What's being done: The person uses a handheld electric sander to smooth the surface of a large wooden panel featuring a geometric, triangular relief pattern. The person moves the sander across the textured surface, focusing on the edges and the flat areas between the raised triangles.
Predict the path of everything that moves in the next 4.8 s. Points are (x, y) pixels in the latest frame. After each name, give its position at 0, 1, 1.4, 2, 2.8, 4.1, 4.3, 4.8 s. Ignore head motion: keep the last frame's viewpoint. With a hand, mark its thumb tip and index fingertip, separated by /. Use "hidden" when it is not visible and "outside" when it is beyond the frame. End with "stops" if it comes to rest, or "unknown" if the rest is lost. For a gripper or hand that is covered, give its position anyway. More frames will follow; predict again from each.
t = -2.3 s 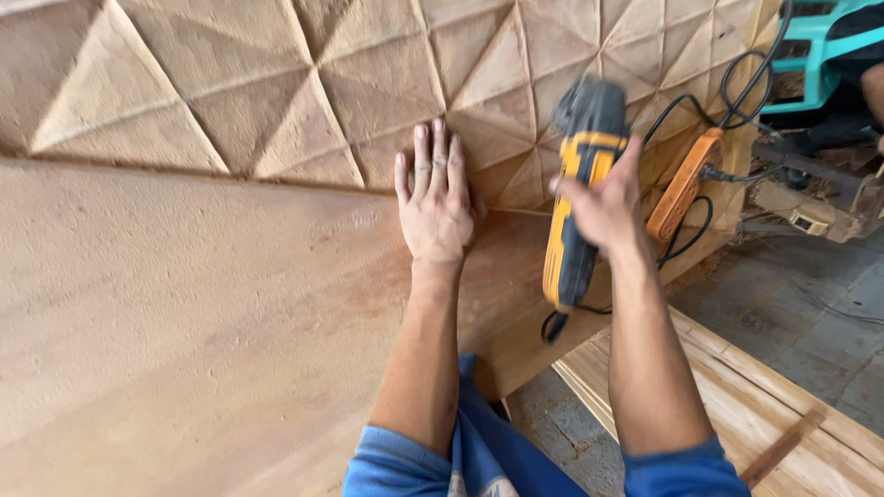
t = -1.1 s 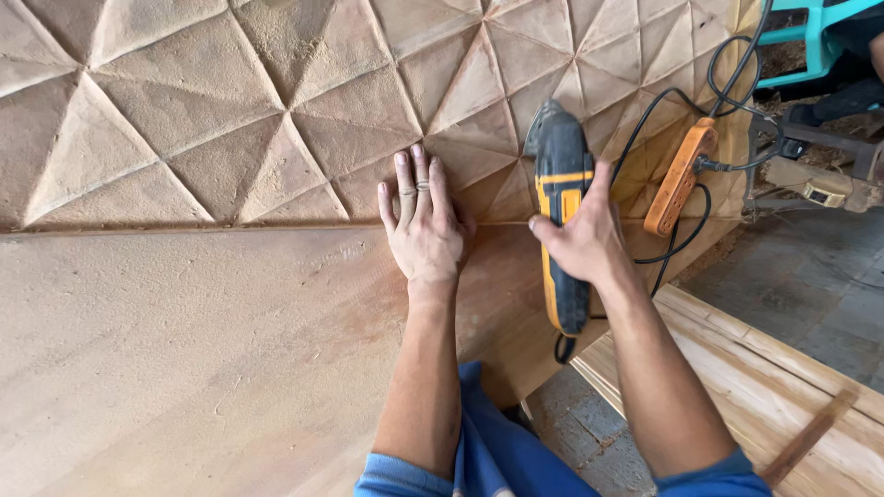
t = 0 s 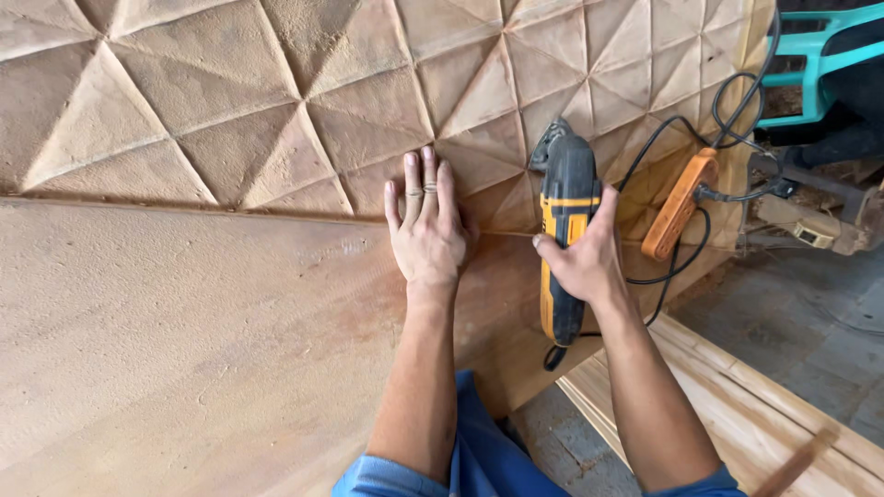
yellow and black corded sander: (566, 232) (597, 174) (597, 211) (602, 169) (624, 171) (582, 118) (572, 112) (578, 107)
left hand: (450, 201)/(438, 156) (441, 198)/(429, 155) (444, 200)/(432, 158) (438, 193)/(427, 151) (429, 186)/(423, 159) (397, 178)/(383, 149) stops
right hand: (539, 225)/(588, 170) (585, 207)/(595, 121) (582, 218)/(595, 133) (589, 208)/(599, 120) (611, 200)/(629, 117) (584, 131)/(512, 121) (575, 127)/(498, 122) (585, 136)/(509, 123)

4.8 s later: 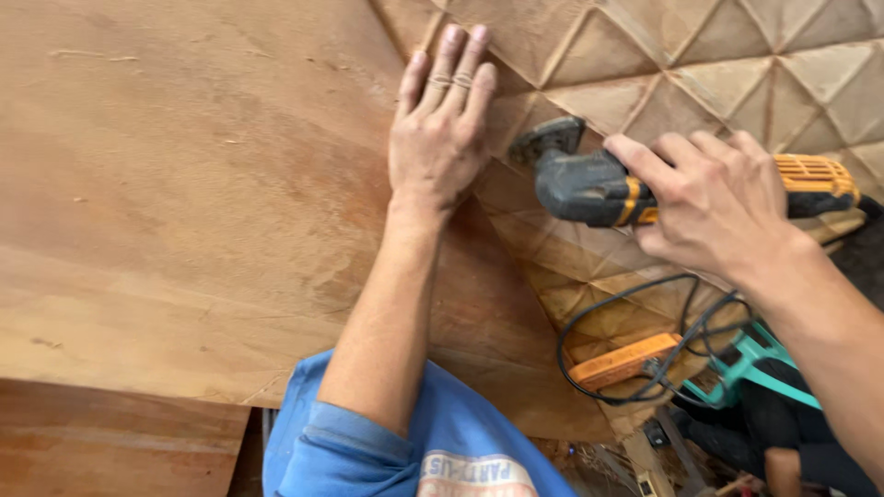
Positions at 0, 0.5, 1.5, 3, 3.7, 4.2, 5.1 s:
yellow and black corded sander: (677, 189) (673, 196) (675, 220) (648, 212) (642, 237) (648, 219) (658, 204)
left hand: (474, 102)/(486, 65) (484, 108)/(488, 73) (493, 111)/(489, 73) (486, 107)/(489, 66) (510, 125)/(489, 50) (508, 129)/(488, 55) (502, 129)/(489, 61)
right hand: (652, 223)/(613, 147) (649, 229)/(624, 150) (648, 252)/(638, 169) (622, 231)/(640, 151) (627, 245)/(648, 166) (630, 229)/(644, 154) (633, 231)/(654, 148)

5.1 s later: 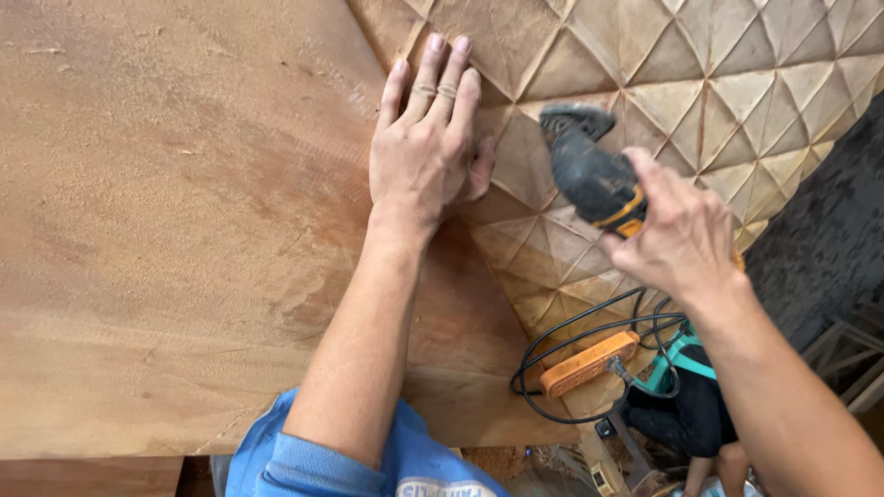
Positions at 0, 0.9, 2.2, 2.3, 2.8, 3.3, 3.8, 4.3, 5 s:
yellow and black corded sander: (630, 208) (619, 204) (495, 445) (493, 487) outside (438, 392) (474, 237) (510, 187) (523, 191)
left hand: (480, 139)/(467, 70) (476, 132)/(465, 68) (470, 129)/(460, 70) (471, 130)/(467, 74) (407, 431)/(426, 372) (359, 470)/(432, 357) (387, 289)/(491, 194) (460, 235)/(518, 160) (471, 241)/(503, 172)
right hand: (606, 235)/(625, 156) (609, 229)/(620, 147) (484, 478)/(481, 420) outside/(484, 455) outside/(476, 473) (455, 400)/(442, 356) (497, 257)/(477, 209) (537, 174)/(514, 169) (580, 170)/(539, 166)

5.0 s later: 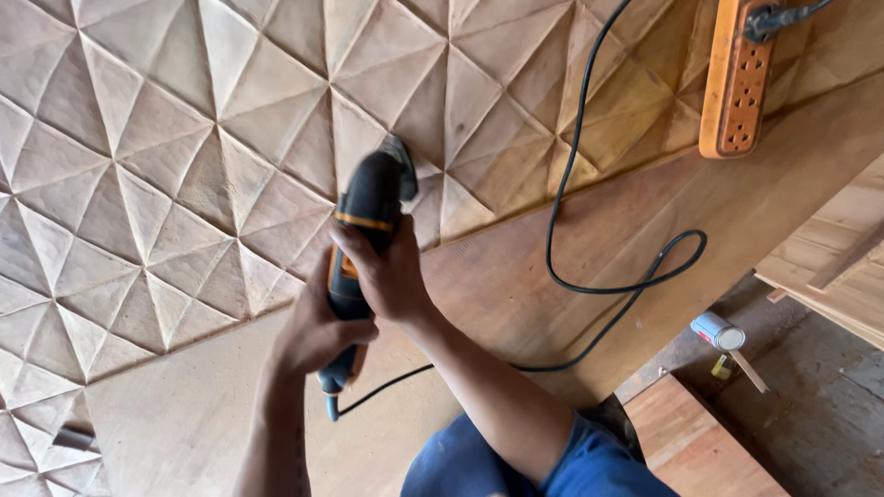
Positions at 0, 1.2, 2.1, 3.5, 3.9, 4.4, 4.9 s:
yellow and black corded sander: (362, 255) (396, 281) (400, 274) (410, 143) (422, 159) (408, 156) (432, 176)
left hand: (369, 327)/(357, 253) (404, 347)/(388, 269) (422, 333)/(392, 261) (254, 377)/(230, 390) (266, 369)/(257, 374) (272, 368)/(276, 371) (279, 370)/(297, 370)
right hand: (338, 227)/(360, 217) (374, 245)/(381, 228) (378, 242)/(397, 232) (411, 168)/(361, 90) (410, 172)/(365, 94) (405, 171)/(355, 94) (420, 186)/(373, 108)

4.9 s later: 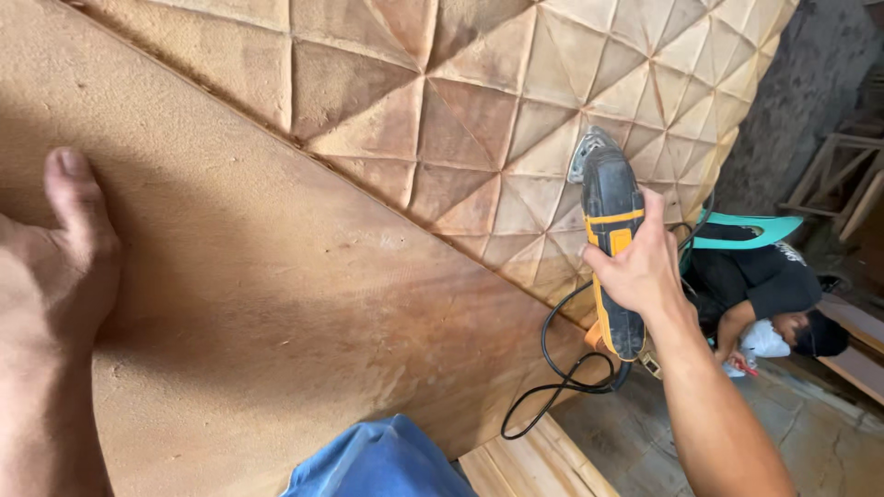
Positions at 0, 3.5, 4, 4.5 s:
yellow and black corded sander: (615, 242) (627, 203) (630, 206) (636, 213)
right hand: (579, 232)/(628, 171) (603, 221)/(635, 175) (607, 221)/(641, 172) (618, 224)/(646, 162)

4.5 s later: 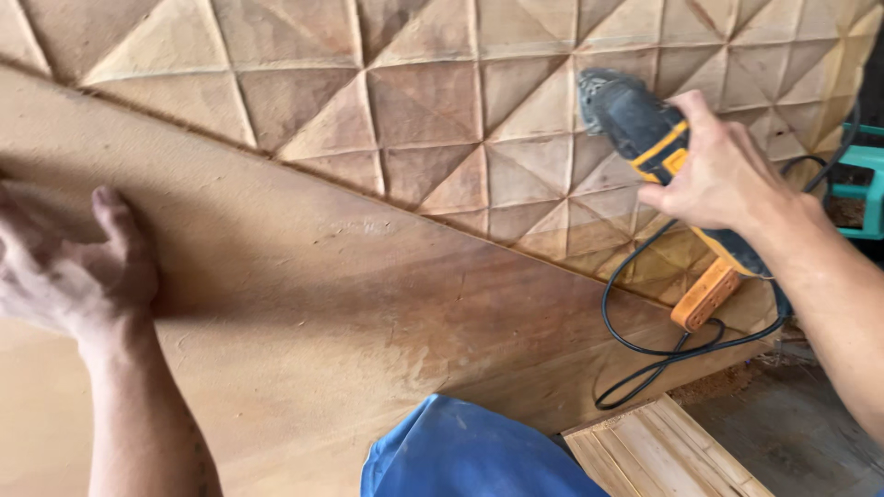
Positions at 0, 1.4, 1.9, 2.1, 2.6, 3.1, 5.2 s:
yellow and black corded sander: (673, 166) (608, 250) (630, 284) (687, 282) (701, 234) (643, 256) (617, 252)
right hand: (649, 183)/(674, 101) (588, 268)/(597, 189) (620, 309)/(616, 239) (662, 316)/(684, 242) (691, 261)/(671, 201) (648, 276)/(615, 220) (622, 271)/(600, 227)

